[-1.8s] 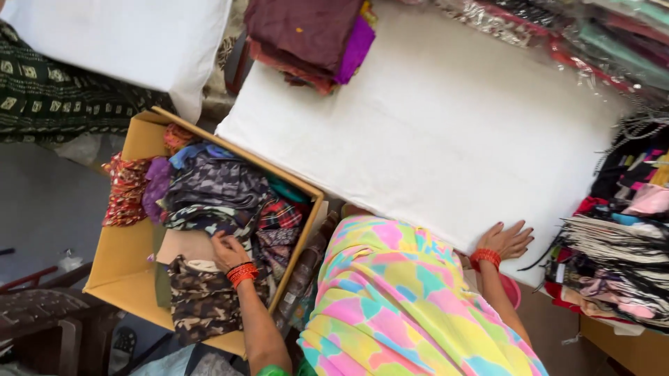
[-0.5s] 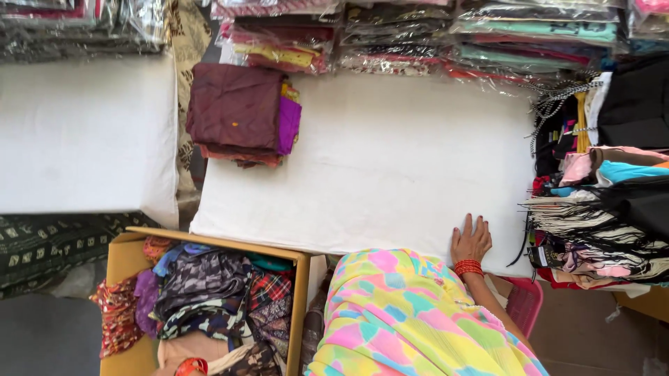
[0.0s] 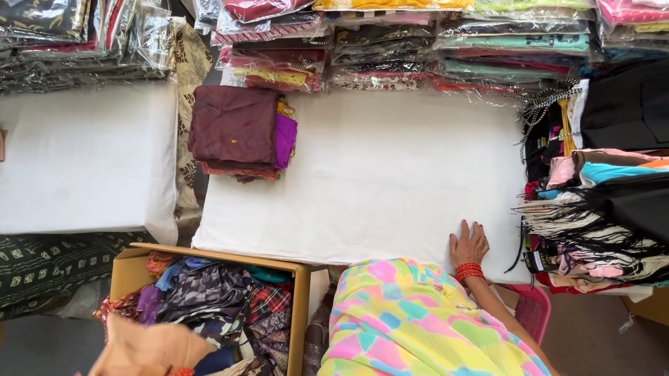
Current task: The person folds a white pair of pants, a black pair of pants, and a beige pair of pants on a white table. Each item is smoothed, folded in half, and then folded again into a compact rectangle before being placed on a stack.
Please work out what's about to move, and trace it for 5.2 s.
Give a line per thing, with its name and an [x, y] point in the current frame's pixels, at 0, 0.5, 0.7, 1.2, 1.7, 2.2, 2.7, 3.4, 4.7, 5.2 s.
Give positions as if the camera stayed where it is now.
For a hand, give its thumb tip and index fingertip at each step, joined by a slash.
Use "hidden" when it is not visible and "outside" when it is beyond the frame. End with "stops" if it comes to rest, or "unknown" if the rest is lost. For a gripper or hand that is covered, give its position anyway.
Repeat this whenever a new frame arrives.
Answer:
beige pants: [146, 350] [370, 192] [411, 203] [415, 201] [413, 217] [412, 217] [399, 214] [415, 197] [411, 203] [414, 206]
left hand: [261, 291]/[246, 277] [385, 237]/[389, 227] [404, 259]/[407, 256] [377, 231]/[376, 222] [365, 201]/[334, 188] [366, 215]/[372, 198] [325, 188]/[330, 184] [308, 190]/[309, 189] [335, 185]/[331, 167] [328, 178]/[331, 167]
right hand: [452, 235]/[465, 220] [454, 228]/[460, 217] [466, 230]/[467, 220] [422, 212]/[432, 205] [403, 234]/[398, 226] [401, 222]/[419, 217] [469, 203]/[475, 192] [531, 193]/[533, 181] [510, 231]/[521, 229] [512, 237]/[529, 237]

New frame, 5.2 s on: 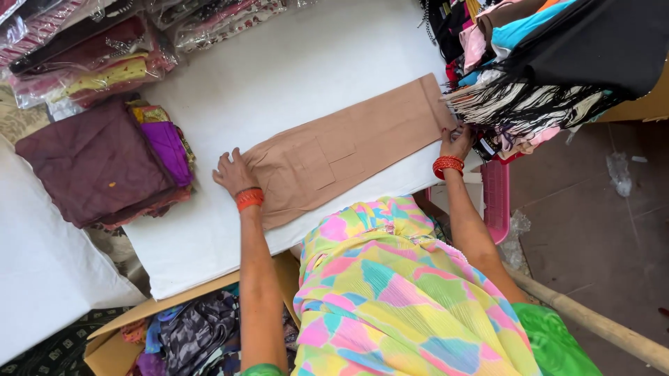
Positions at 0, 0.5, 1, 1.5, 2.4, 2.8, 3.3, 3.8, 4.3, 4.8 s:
beige pants: [343, 149] [346, 146] [334, 152] [335, 157] [337, 152] [329, 157] [329, 154] [336, 157] [341, 155] [342, 156]
left hand: [243, 167]/[239, 155] [263, 208]/[239, 204] [236, 227]/[218, 228] [317, 180]/[314, 166] [324, 178]/[316, 165] [319, 181]/[312, 168] [289, 195]/[292, 183] [288, 181]/[272, 165] [294, 166]/[274, 148] [296, 167]/[276, 149]
right hand: [446, 128]/[460, 121] [450, 124]/[454, 124] [328, 183]/[324, 164] [337, 185]/[329, 158] [367, 163]/[367, 131] [408, 81]/[425, 52] [325, 183]/[311, 162] [330, 133]/[334, 104] [341, 134]/[343, 112] [338, 134]/[340, 131]

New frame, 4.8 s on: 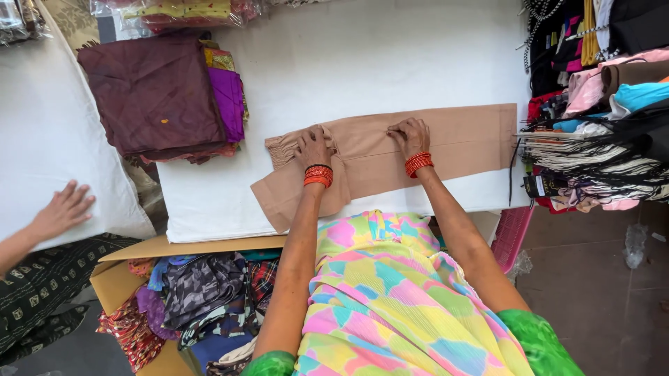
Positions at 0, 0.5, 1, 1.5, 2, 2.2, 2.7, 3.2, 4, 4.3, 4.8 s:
right hand: [389, 131]/[392, 129] [396, 127]/[396, 125] [390, 130]/[390, 129] [391, 128]/[392, 127] [363, 143]/[362, 141] [360, 144]/[361, 142] [367, 139]/[368, 138] [378, 130]/[381, 129] [471, 242]/[466, 231] [367, 174]/[364, 160] [384, 217]/[365, 209]

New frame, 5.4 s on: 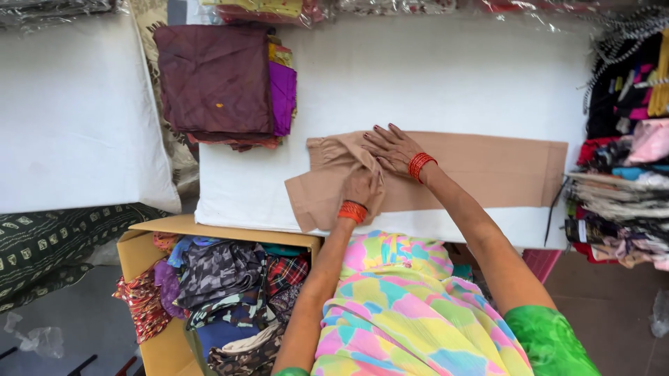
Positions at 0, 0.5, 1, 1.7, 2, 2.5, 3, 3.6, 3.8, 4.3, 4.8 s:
beige pants: [429, 170] [429, 174] [425, 173] [429, 174] [431, 171] [425, 172] [418, 172] [423, 181] [420, 184] [432, 172] [429, 172]
left hand: [378, 172]/[372, 173] [383, 187]/[382, 186] [388, 193]/[381, 186] [387, 191]/[373, 183] [393, 186]/[368, 163] [359, 212]/[365, 189] [355, 178]/[355, 179] [373, 189]/[374, 187] [371, 193]/[374, 187] [378, 180]/[384, 177] [375, 178]/[375, 175]
right hand: [376, 159]/[361, 145] [326, 151]/[311, 139] [346, 151]/[348, 120] [553, 149]/[588, 128] [497, 156]/[531, 136] [524, 182]/[549, 165] [380, 222]/[378, 193] [339, 239]/[330, 213] [361, 235]/[354, 209] [517, 188]/[551, 171] [493, 170]/[520, 145]

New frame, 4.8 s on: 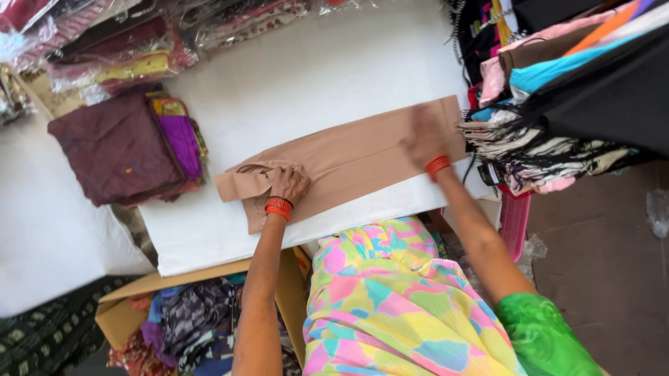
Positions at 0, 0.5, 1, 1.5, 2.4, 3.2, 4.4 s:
beige pants: [347, 162] [341, 172] [334, 174] [333, 181] [339, 170] [329, 173] [325, 175]
left hand: [303, 184]/[303, 182] [287, 222]/[278, 206] [228, 197]/[215, 198] [368, 210]/[367, 193] [252, 229]/[240, 233] [243, 234]/[231, 236] [254, 222]/[221, 212]
right hand: [402, 141]/[414, 110] [406, 141]/[424, 115] [354, 173]/[349, 155] [393, 148]/[365, 146] [438, 122]/[453, 120] [425, 135]/[434, 119] [406, 154]/[414, 137]

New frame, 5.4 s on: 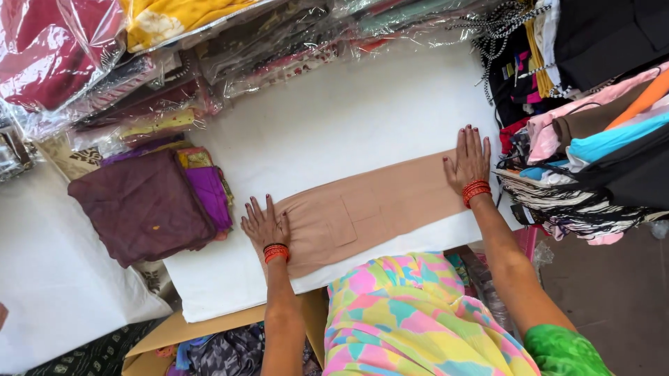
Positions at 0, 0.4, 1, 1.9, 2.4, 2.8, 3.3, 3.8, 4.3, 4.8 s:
beige pants: [371, 207] [368, 211] [368, 210] [360, 211] [358, 217] [367, 213] [367, 208] [348, 163] [365, 205] [371, 227]
left hand: [284, 215]/[268, 197] [286, 212]/[269, 195] [312, 250]/[287, 234] [315, 248]/[288, 234] [310, 272]/[284, 259] [273, 222]/[260, 205] [269, 224]/[263, 218] [219, 217]/[218, 216] [272, 274]/[277, 271] [291, 289]/[295, 281]
right hand: [446, 160]/[463, 129] [446, 157]/[466, 131] [424, 203]/[434, 174] [426, 195]/[451, 172] [445, 195]/[467, 170] [443, 165]/[441, 142] [452, 166]/[450, 151] [475, 122]/[470, 120] [482, 186]/[474, 185] [475, 213]/[469, 204]

